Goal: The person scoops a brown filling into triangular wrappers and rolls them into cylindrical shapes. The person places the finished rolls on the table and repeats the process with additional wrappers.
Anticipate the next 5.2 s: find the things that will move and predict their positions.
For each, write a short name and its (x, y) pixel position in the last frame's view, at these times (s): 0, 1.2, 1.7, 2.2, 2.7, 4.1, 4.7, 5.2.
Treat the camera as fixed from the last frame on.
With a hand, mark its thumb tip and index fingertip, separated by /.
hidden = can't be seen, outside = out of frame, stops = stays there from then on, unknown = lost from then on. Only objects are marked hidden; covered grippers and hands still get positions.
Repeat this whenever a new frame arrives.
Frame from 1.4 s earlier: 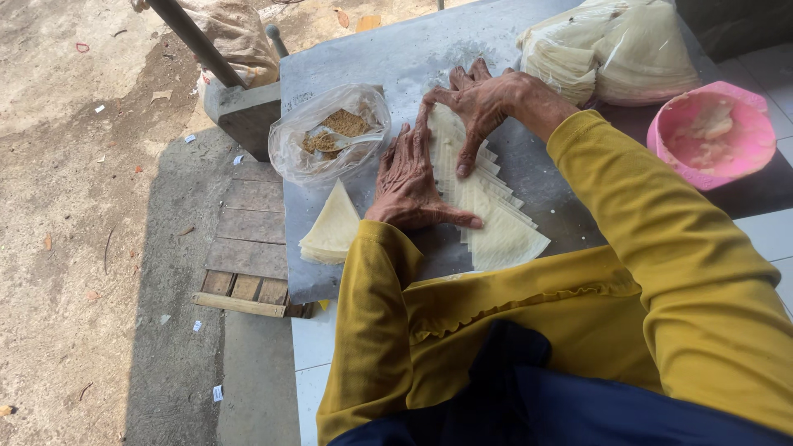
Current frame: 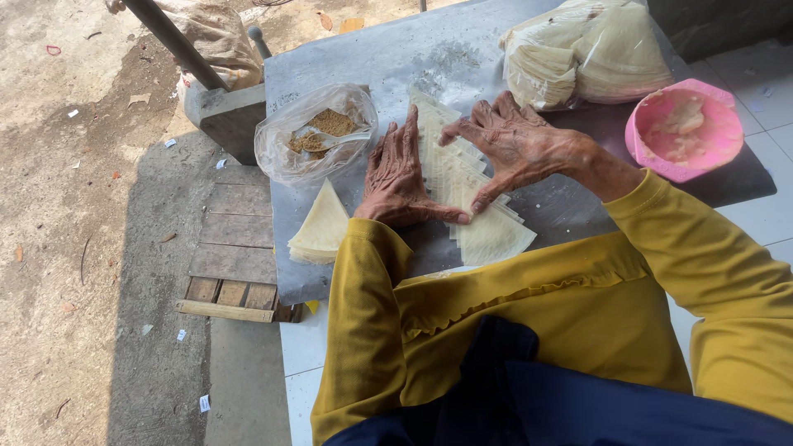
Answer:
pink plastic bowl of paste: (684, 129) (684, 129) (684, 129) (684, 129) (684, 129) (738, 168) (736, 155) (735, 150)
left hand: (466, 227)/(410, 108) (465, 228)/(415, 106) (460, 198)/(410, 102) (467, 190)/(428, 107) (673, 225)/(630, 110) (704, 217)/(673, 118) (703, 203)/(671, 125) (692, 197)/(655, 117)
right hand: (478, 216)/(450, 140) (543, 230)/(542, 178) (646, 287)/(630, 244) (723, 308)/(701, 249) (668, 203)/(691, 157) (683, 219)/(709, 202) (702, 204)/(728, 187) (708, 204)/(718, 196)

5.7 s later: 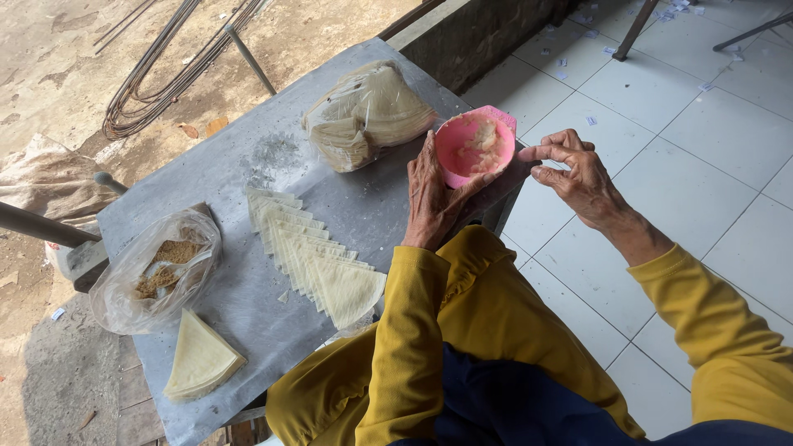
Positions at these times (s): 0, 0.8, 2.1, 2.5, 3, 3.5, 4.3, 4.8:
pink plastic bowl of paste: (476, 146) (454, 172) stops
thin triangular pastry wrapper: (351, 292) (351, 292) (351, 292) (351, 292) (341, 264) (269, 198) (255, 347) (262, 343)
left hand: (492, 178)/(452, 130) (493, 283)/(448, 240) (185, 386)/(102, 383) (322, 353)/(290, 335) (350, 331)/(337, 317) (351, 331)/(331, 315) (269, 385)/(243, 381) (251, 389)/(237, 382)
right hand: (533, 176)/(520, 162) (521, 275)/(518, 257) (411, 322)/(403, 308) (368, 315)/(365, 311) (347, 251)/(348, 245) (280, 191)/(278, 189) (254, 344)/(239, 337) (198, 272)/(200, 264)

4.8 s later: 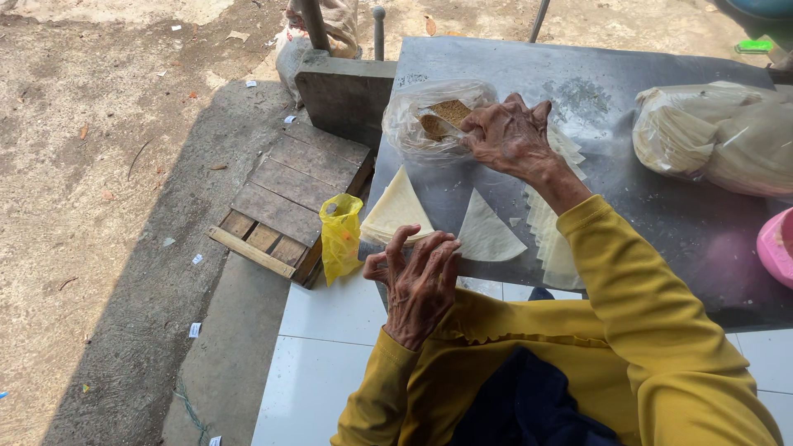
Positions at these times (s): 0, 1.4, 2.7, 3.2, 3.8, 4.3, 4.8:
small plastic spoon: (446, 129) (509, 226) (472, 132) stops
left hand: (455, 256)/(456, 243) (466, 263)/(449, 245) (462, 252)/(461, 245) (466, 255)/(465, 249) (470, 269)/(476, 250) (466, 265)/(474, 253) (477, 284)/(477, 259)
right hand: (466, 140)/(466, 135) (543, 224)/(536, 216) (522, 170)/(509, 142) (521, 253)/(523, 241) (492, 256)/(495, 246) (480, 287)/(485, 250) (492, 269)/(491, 252)

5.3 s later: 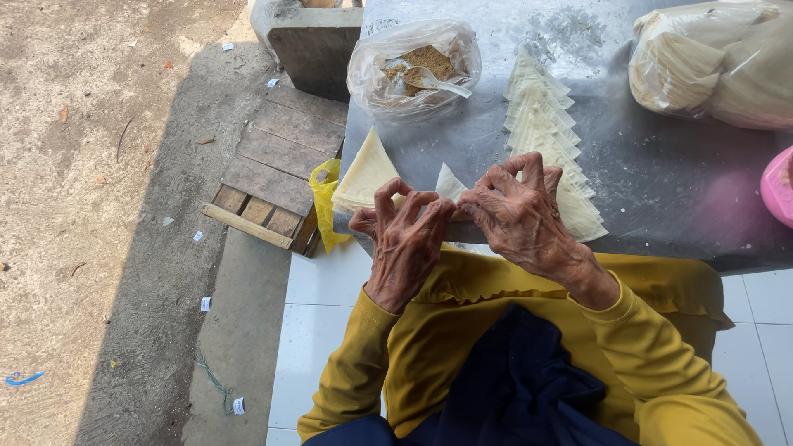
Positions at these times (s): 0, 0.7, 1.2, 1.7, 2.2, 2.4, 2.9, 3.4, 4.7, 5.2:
thin triangular pastry wrapper: (450, 191) (450, 193) (448, 190) (454, 192) (453, 191) (452, 191) (442, 191) (439, 164) (436, 128) (436, 128)
thin triangular pastry wrapper: (581, 221) (581, 221) (581, 221) (581, 221) (581, 221) (581, 221) (581, 221) (581, 221) (585, 201) (594, 89)
left hand: (443, 218)/(450, 207) (445, 219)/(448, 210) (443, 217)/(445, 206) (452, 215)/(447, 206) (452, 212)/(451, 206) (443, 209)/(443, 200) (443, 213)/(424, 176) (425, 246)/(386, 218) (544, 237)/(549, 214) (543, 237)/(544, 218)
right hand: (468, 210)/(463, 199) (472, 215)/(463, 206) (463, 206)/(463, 196) (467, 205)/(468, 202) (466, 202)/(466, 195) (463, 205)/(458, 191) (467, 204)/(455, 181) (447, 187)/(437, 138) (599, 207)/(607, 195) (626, 71)/(633, 66)

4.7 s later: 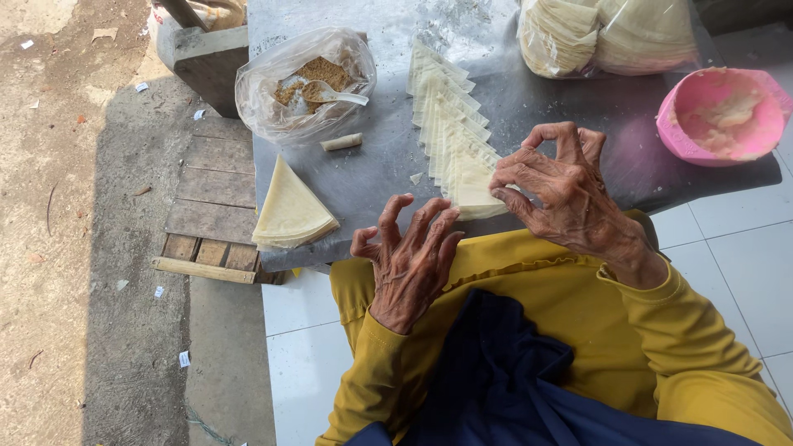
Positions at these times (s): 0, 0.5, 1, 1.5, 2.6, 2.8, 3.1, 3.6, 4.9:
small plastic spoon: (332, 95) (332, 95) (332, 95) (332, 95) (316, 98) (323, 99) (397, 153) (401, 190) (397, 201)
thin triangular pastry wrapper: (481, 193) (463, 86) (381, 177) (382, 202) stops
left hand: (453, 236)/(451, 213) (452, 236)/(448, 218) (393, 238)/(355, 210) (376, 250)/(362, 234) (378, 245)/(358, 235) (375, 244)/(354, 230) (376, 246)/(340, 230) (366, 242)/(346, 229) (366, 240)/(354, 234)
right hand: (493, 196)/(497, 184) (480, 67)/(487, 60) (387, 203)/(390, 191) (346, 145)/(345, 136) (330, 80)/(325, 83) (344, 80)/(339, 86) (422, 142)/(417, 141) (426, 186)/(419, 175) (436, 201)/(422, 201)

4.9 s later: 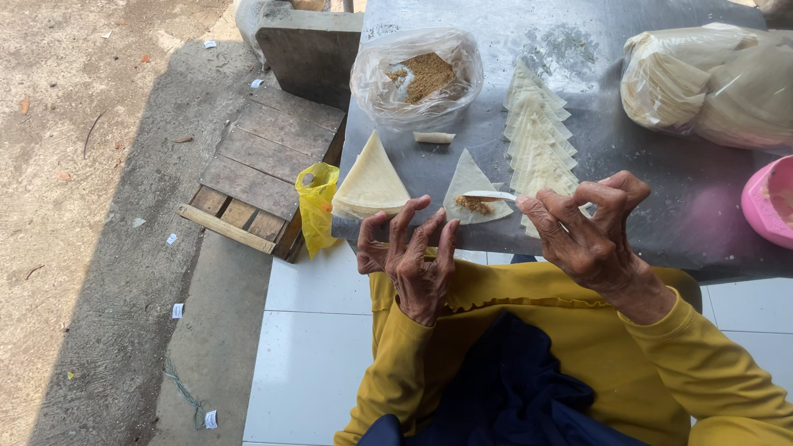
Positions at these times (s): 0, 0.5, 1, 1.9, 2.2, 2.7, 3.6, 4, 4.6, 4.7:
small plastic spoon: (488, 196) (473, 80) (455, 107) stops
left hand: (451, 225)/(442, 216) (446, 221)/(442, 220) (447, 219)/(446, 213) (449, 233)/(459, 213) (452, 226)/(459, 209) (459, 217)/(460, 205) (457, 211)/(463, 202) (465, 219)/(466, 209) stops
right hand: (534, 204)/(524, 199) (511, 89)/(503, 84) (515, 216)/(512, 198) (484, 217)/(488, 204) (484, 221)/(482, 205) (478, 215)/(482, 202) (477, 207)/(483, 201) (485, 219)/(484, 208) (484, 203)/(482, 194) (487, 203)/(486, 196)

